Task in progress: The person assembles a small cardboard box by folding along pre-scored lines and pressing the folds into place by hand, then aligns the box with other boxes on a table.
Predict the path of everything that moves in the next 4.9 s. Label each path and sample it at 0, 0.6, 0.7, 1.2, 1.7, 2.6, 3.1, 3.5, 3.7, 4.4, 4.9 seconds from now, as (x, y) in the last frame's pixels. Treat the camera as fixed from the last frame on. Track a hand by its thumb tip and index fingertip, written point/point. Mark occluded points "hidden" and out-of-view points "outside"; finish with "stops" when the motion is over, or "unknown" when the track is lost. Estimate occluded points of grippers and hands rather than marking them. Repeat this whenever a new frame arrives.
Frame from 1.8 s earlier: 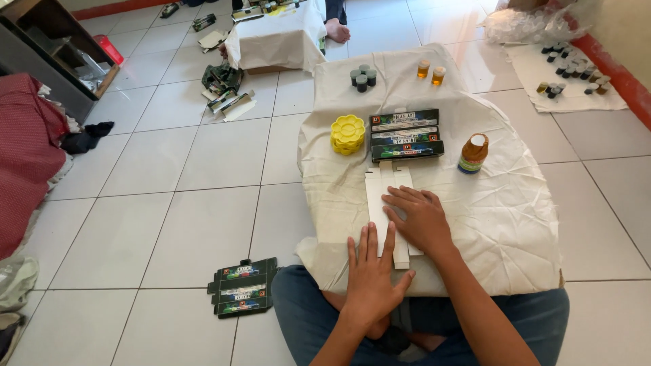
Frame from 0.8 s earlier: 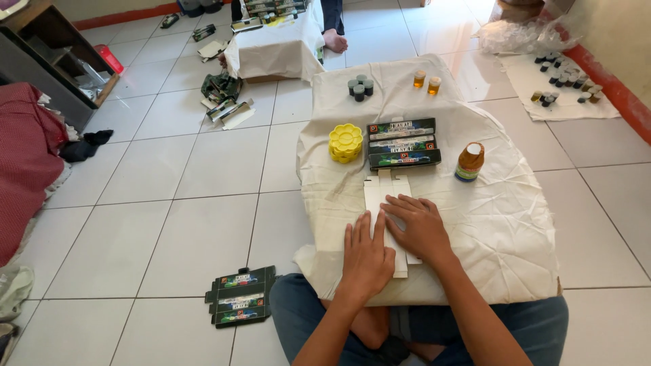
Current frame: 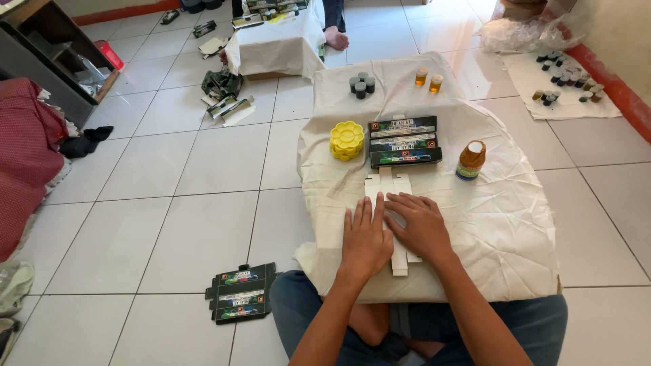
left hand: (384, 232)/(381, 195) (401, 253)/(376, 216) (403, 257)/(378, 219) (380, 274)/(366, 233) (388, 257)/(378, 222) (354, 252)/(352, 219) (351, 226)/(353, 205) (354, 218)/(360, 202) (355, 215)/(363, 200) (362, 214)/(368, 186) (369, 217)/(375, 184)
right hand: (387, 216)/(382, 204) (386, 217)/(384, 203) (386, 217)/(384, 203) (390, 213)/(387, 196) (396, 209)/(393, 192) (377, 226)/(374, 212) (377, 224)/(373, 218) (377, 226)/(372, 218) (378, 226)/(372, 217) (381, 227)/(367, 216) (382, 221)/(375, 212)

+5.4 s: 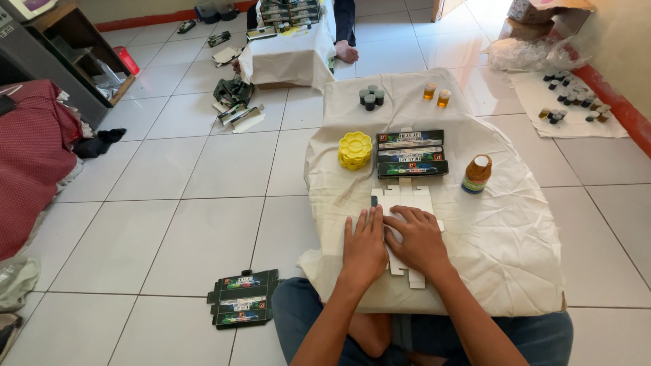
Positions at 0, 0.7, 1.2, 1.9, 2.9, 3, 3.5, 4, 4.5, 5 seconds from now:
left hand: (377, 240)/(380, 207) (397, 274)/(380, 240) (400, 293)/(381, 253) (390, 256)/(377, 230) (403, 226)/(380, 207) (404, 233)/(380, 213) (388, 264)/(381, 235) (401, 293)/(383, 253) (381, 221)/(369, 200) (367, 215)/(364, 200)

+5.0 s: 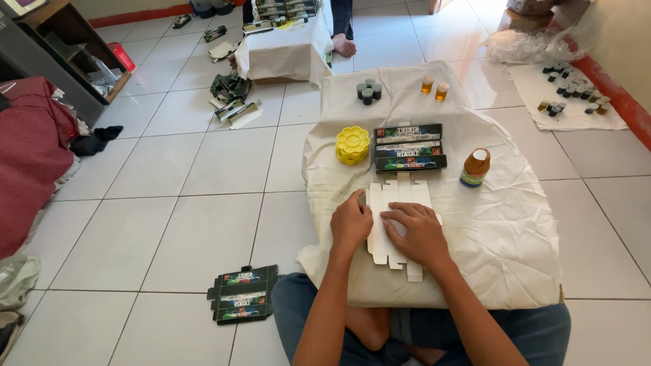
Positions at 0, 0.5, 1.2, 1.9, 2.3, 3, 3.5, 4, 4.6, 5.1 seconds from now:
left hand: (366, 208)/(362, 193) (367, 206)/(364, 195) (374, 209)/(371, 196) (375, 207)/(366, 195) (374, 213)/(367, 200) (374, 218)/(379, 190) (376, 220)/(377, 187) (377, 228)/(374, 197) (390, 248)/(377, 218) (397, 278)/(379, 238)

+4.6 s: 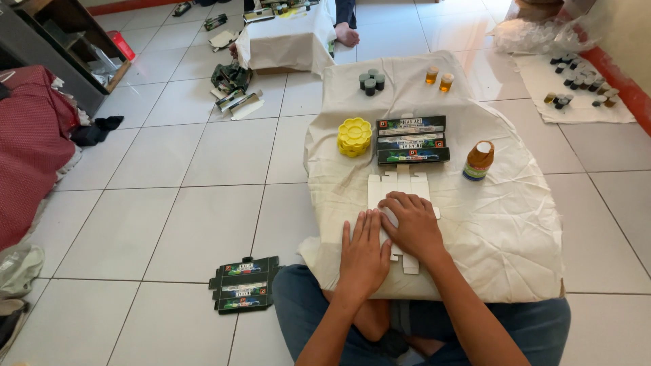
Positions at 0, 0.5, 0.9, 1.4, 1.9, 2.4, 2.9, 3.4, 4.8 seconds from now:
left hand: (389, 243)/(377, 213) (396, 273)/(379, 232) (394, 286)/(380, 246) (374, 223)/(377, 200) (374, 206)/(378, 188) (375, 206)/(377, 192) (380, 211)/(374, 192) (392, 233)/(378, 210) (383, 215)/(363, 197)
right hand: (381, 217)/(381, 208) (383, 216)/(383, 207) (384, 216)/(384, 207) (382, 219)/(382, 213) (384, 219)/(383, 213) (384, 216)/(381, 211) (386, 213)/(382, 209) (389, 210)/(386, 209) (413, 195)/(419, 184)

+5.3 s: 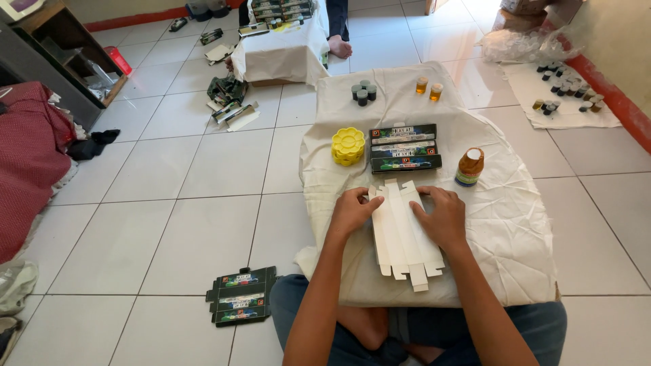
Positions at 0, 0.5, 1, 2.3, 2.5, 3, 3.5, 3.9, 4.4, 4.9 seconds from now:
white die-cut cardboard box blank: (403, 232) (412, 234) (414, 235) (404, 241) stops
left hand: (379, 200)/(369, 194) (394, 195)/(387, 193) (396, 206)/(395, 189) (384, 207)/(393, 195) (385, 208)/(393, 195) (392, 202)/(392, 202) (396, 204)/(393, 200) (397, 205)/(393, 200) (396, 206)/(393, 203) (397, 206)/(395, 205)

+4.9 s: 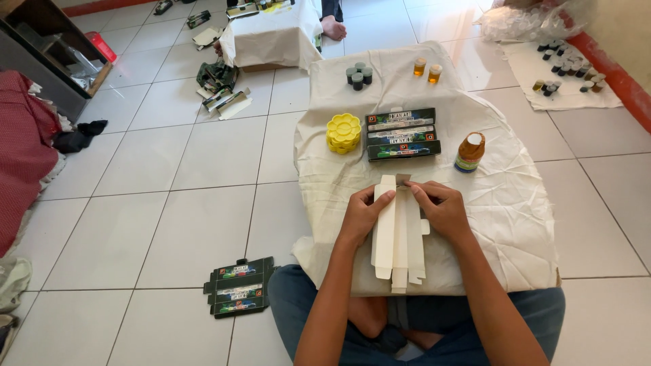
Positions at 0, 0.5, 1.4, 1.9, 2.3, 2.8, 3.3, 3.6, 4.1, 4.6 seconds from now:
white die-cut cardboard box blank: (400, 231) (401, 232) (402, 232) (406, 239) (407, 245) (406, 240) (407, 244) (405, 246) (400, 241) (401, 240)
left hand: (395, 192)/(393, 192) (396, 195)/(390, 181) (395, 193)/(392, 188) (400, 196)/(396, 197) (403, 201)/(397, 204) (399, 197)/(395, 197) (402, 199)/(396, 194) (405, 202)/(398, 195) (400, 196)/(397, 191) (399, 194)/(392, 181)
right hand: (412, 189)/(407, 182) (412, 192)/(419, 175) (412, 191)/(409, 183) (410, 199)/(411, 189) (407, 202)/(408, 196) (413, 201)/(410, 195) stops

